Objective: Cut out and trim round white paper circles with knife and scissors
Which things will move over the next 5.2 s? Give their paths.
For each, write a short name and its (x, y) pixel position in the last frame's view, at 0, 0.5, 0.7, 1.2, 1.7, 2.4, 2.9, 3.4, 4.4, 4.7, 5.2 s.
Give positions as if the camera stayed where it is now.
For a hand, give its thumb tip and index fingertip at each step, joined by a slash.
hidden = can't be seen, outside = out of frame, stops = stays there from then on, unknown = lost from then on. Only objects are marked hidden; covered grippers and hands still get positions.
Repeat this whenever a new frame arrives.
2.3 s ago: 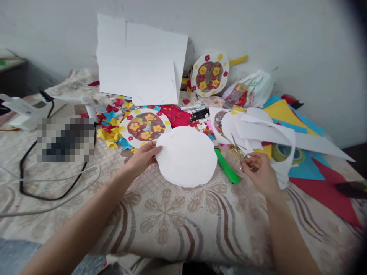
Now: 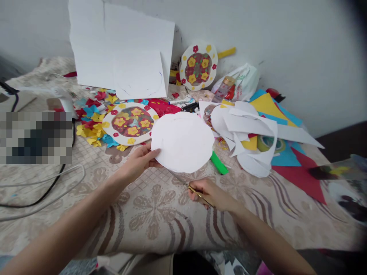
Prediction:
white scalloped paper circle: (183, 142) (183, 143) (182, 141) (163, 118) (147, 106) (178, 148) (182, 153) (183, 157) (207, 134) (206, 137) (197, 160)
gold-handled scissors: (194, 191) (194, 192) (193, 192) (182, 181) (205, 147) (222, 145) stops
left hand: (163, 150)/(166, 148) (163, 151)/(166, 149) (162, 149)/(165, 147) (146, 136)/(147, 135) (134, 128)/(134, 128) (158, 152)/(161, 151) (159, 154)/(163, 148) (152, 143)/(152, 143) (155, 150)/(158, 151) (158, 152)/(159, 153) (144, 143)/(148, 137)
right hand: (190, 197)/(197, 201) (185, 194)/(194, 202) (184, 197)/(193, 205) (177, 191)/(175, 192) (200, 148)/(197, 151) (225, 148)/(226, 147) (208, 152)/(207, 146) (210, 155)/(210, 147) (225, 157)/(234, 146) (225, 155)/(235, 145) (220, 154)/(225, 144)

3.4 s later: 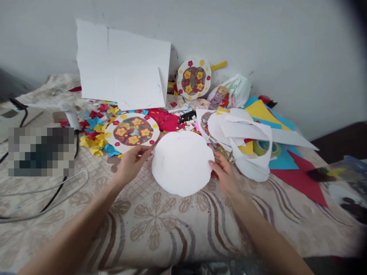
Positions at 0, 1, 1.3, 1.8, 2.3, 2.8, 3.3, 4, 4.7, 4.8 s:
white scalloped paper circle: (183, 163) (204, 141) (203, 144) (196, 166) (186, 182) (186, 178) (177, 178) (173, 174) (171, 172) (171, 172)
left hand: (152, 151)/(153, 151) (156, 158)/(158, 159) (158, 159)/(159, 161) (145, 151)/(148, 145) (146, 145)/(150, 144) (153, 150)/(156, 146) (156, 157)/(159, 148) (156, 155)/(155, 147) (153, 154)/(152, 144) (153, 154)/(152, 144)
right hand: (209, 161)/(208, 153) (222, 162)/(230, 152) (223, 160)/(232, 150) (218, 160)/(222, 150) (209, 167)/(209, 156) (211, 164)/(210, 154) (216, 160)/(205, 155) (218, 157)/(208, 156) (204, 172)/(203, 155) (202, 174)/(203, 154)

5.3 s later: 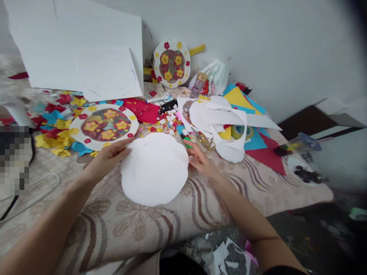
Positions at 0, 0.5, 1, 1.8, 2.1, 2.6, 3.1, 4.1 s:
white scalloped paper circle: (155, 169) (158, 173) (154, 183) (165, 146) (162, 151) (150, 136) (149, 132) (156, 139)
gold-handled scissors: (203, 141) (203, 141) (203, 141) (203, 141) (203, 141) (202, 140) (200, 146) (174, 187)
left hand: (134, 151)/(134, 140) (135, 148)/(137, 139) (139, 153)/(143, 147) (135, 148)/(140, 138) (136, 150)/(141, 146) (132, 146)/(130, 144) (128, 144)/(127, 143) (132, 146)/(135, 143)
right hand: (189, 157)/(183, 141) (184, 158)/(181, 148) (180, 161)/(177, 155) (192, 147)/(192, 141) (190, 148)/(189, 142) (206, 147)/(205, 142) (196, 159)/(193, 151) (167, 192)/(173, 194)

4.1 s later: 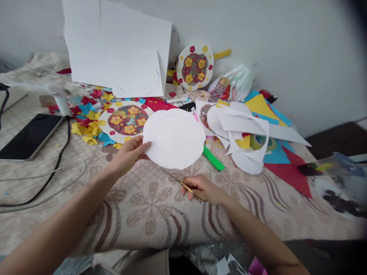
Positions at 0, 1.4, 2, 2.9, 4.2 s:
white scalloped paper circle: (174, 138) (172, 139) (169, 138) (164, 159) (177, 178)
gold-handled scissors: (187, 188) (183, 191) (206, 170) (223, 145) (228, 144)
left hand: (152, 143)/(154, 140) (150, 142)/(152, 138) (150, 139)/(149, 136) (148, 143)/(147, 141) (159, 161)/(162, 159)
right hand: (180, 192)/(185, 195) (182, 206)/(191, 196) (200, 184)/(197, 178) (220, 149)/(223, 150) (200, 162)/(198, 153)

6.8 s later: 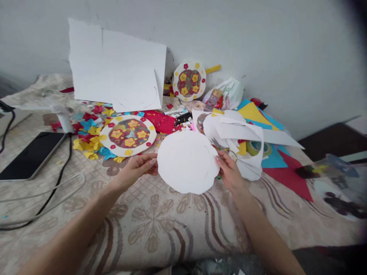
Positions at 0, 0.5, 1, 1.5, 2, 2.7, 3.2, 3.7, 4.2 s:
white scalloped paper circle: (188, 162) (185, 162) (185, 157) (185, 167) (183, 169) (180, 171) (177, 172) (177, 171) (179, 183)
left hand: (158, 161)/(162, 158) (158, 166)/(157, 158) (159, 165)/(156, 154) (158, 165)/(159, 154) (157, 161)/(158, 152) (155, 159)/(156, 152) (155, 159)/(155, 152) (154, 156)/(153, 153) (157, 162)/(157, 156)
right hand: (215, 156)/(213, 152) (211, 158)/(210, 152) (211, 158)/(210, 155) (210, 159)/(209, 157) (208, 162)/(208, 162) (209, 159)/(204, 154) (209, 160)/(203, 154) (210, 170)/(204, 150) (204, 169)/(199, 156)

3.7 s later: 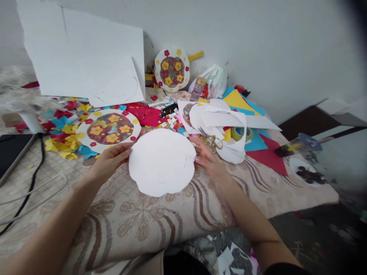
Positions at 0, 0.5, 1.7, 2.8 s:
white scalloped paper circle: (162, 162) (166, 174) (172, 179) (169, 181)
left hand: (136, 150)/(137, 147) (140, 155)/(143, 149) (20, 157)/outside (26, 154)/outside
right hand: (194, 158)/(189, 139) (189, 157)/(184, 145) (186, 158)/(183, 150) (182, 159)/(180, 152)

